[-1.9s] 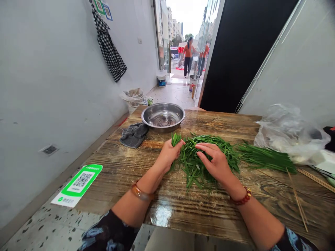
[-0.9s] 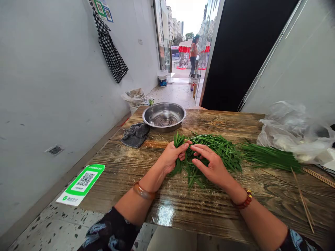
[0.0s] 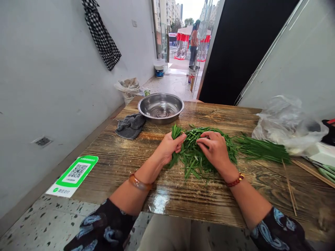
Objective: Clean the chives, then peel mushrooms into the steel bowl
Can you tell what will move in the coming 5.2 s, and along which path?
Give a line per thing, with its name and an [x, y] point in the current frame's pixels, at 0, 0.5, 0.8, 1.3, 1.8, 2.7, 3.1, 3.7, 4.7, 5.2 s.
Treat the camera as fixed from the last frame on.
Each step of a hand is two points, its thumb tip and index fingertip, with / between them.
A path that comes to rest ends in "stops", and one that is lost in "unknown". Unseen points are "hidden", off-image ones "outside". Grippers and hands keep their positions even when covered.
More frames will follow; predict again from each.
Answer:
small bunch of green chives: [175, 140] [176, 140] [178, 142] [177, 143] [175, 141] [180, 145] [178, 144] [181, 144] [163, 132] [167, 136]
left hand: [189, 136]/[184, 138] [190, 135]/[187, 139] [191, 137]/[191, 142] [190, 137]/[192, 139] [189, 138]/[189, 135] [196, 143]/[190, 145] [192, 140]/[188, 142] [195, 143]/[192, 145] [171, 130]/[169, 126] [176, 131]/[177, 135]
right hand: [199, 143]/[196, 143] [219, 130]/[216, 131] [223, 129]/[220, 129] [196, 157]/[194, 163] [199, 147]/[194, 147] [195, 148]/[193, 150] [192, 150]/[192, 155] [191, 152]/[190, 156] [185, 154]/[180, 148] [189, 136]/[192, 134]

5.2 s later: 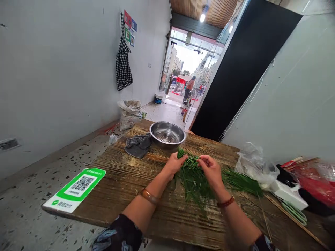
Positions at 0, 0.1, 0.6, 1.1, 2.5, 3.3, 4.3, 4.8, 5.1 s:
small bunch of green chives: [181, 158] [182, 160] [185, 162] [181, 159] [180, 160] [179, 159] [188, 163] [189, 163] [191, 165]
left hand: [190, 155]/[188, 159] [192, 158]/[190, 160] [194, 164]/[191, 166] [189, 155]/[187, 161] [188, 156]/[187, 158] [189, 154]/[187, 157] [200, 161]/[193, 162] [201, 163]/[196, 163] [203, 163]/[199, 166]
right hand: [198, 160]/[199, 160] [194, 159]/[195, 158] [191, 158]/[191, 158] [184, 183]/[186, 175] [192, 177]/[191, 176] [198, 176]/[196, 173] [203, 162]/[200, 164] [207, 161]/[205, 163] [219, 157]/[218, 159]

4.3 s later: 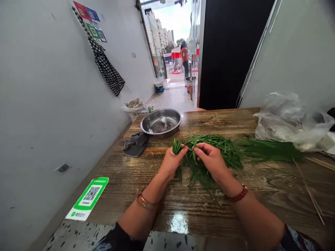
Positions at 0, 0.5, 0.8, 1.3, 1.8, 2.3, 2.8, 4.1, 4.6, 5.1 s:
small bunch of green chives: [177, 153] [178, 153] [180, 155] [174, 154] [166, 151] [165, 150] [180, 156] [171, 152] [182, 157] [184, 156]
left hand: [189, 148]/[186, 149] [191, 149]/[188, 150] [192, 149]/[192, 153] [181, 145]/[184, 145] [174, 142]/[177, 143] [172, 139]/[174, 142] [191, 153]/[189, 157] [180, 143]/[181, 145] [194, 153]/[189, 162] [197, 158]/[194, 160]
right hand: [194, 148]/[194, 150] [197, 146]/[199, 147] [212, 136]/[212, 138] [195, 151]/[192, 153] [193, 153]/[191, 157] [196, 149]/[191, 149] [191, 156]/[190, 158] [199, 150]/[198, 152] [192, 156]/[192, 155] [197, 149]/[197, 148]

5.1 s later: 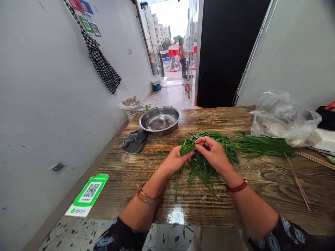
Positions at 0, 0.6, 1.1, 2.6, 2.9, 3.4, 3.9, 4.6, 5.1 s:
small bunch of green chives: [184, 152] [173, 149] [183, 153] [181, 151] [176, 150] [177, 149] [184, 153] [179, 152] [174, 148]
left hand: [196, 153]/[193, 156] [183, 142]/[183, 146] [188, 151]/[188, 154] [194, 150]/[191, 152] [187, 145]/[184, 148] [187, 145]/[185, 147] [194, 154]/[195, 154] [192, 150]/[193, 149] [183, 141]/[184, 144]
right hand: [196, 145]/[196, 144] [210, 135]/[202, 130] [198, 151]/[199, 149] [193, 148]/[194, 149] [194, 146]/[196, 148] [197, 144]/[196, 146] [194, 147]/[193, 150] [191, 151]/[191, 157] [207, 138]/[203, 138]

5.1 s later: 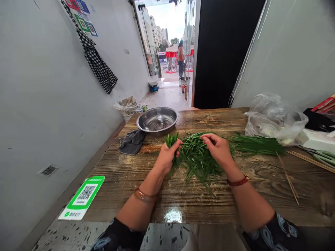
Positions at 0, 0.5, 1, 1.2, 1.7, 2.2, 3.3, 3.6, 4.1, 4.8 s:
small bunch of green chives: [172, 148] [173, 149] [177, 151] [175, 151] [171, 149] [173, 149] [169, 146] [180, 151] [173, 148] [174, 151]
left hand: [182, 141]/[182, 145] [181, 141]/[183, 143] [186, 146]/[189, 149] [184, 145]/[187, 145] [180, 142]/[181, 145] [183, 142]/[180, 151] [180, 140]/[179, 141] [187, 152]/[187, 151] [183, 142]/[183, 146] [185, 144]/[186, 146]
right hand: [204, 138]/[200, 138] [202, 147]/[203, 151] [196, 147]/[194, 147] [189, 158]/[186, 157] [192, 157]/[188, 158] [206, 141]/[204, 139] [199, 145]/[197, 145] [193, 149]/[191, 148] [207, 138]/[203, 135] [198, 142]/[197, 146]

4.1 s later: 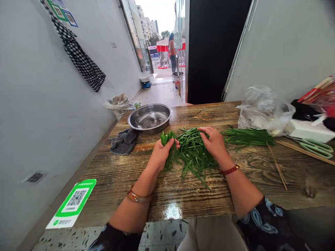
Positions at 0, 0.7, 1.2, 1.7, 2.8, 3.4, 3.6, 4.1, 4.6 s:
left hand: [177, 139]/[178, 142] [179, 141]/[181, 143] [178, 140]/[178, 142] [178, 141]/[174, 145] [180, 141]/[181, 144] [179, 139]/[180, 143] [178, 139]/[179, 141] [177, 140]/[178, 142] [183, 145]/[183, 146]
right hand: [201, 133]/[197, 130] [193, 138]/[192, 142] [187, 144]/[184, 145] [196, 143]/[195, 141] [192, 140]/[190, 142] [199, 133]/[197, 135] [198, 137]/[196, 138] [190, 142]/[190, 142] [184, 149]/[187, 157]

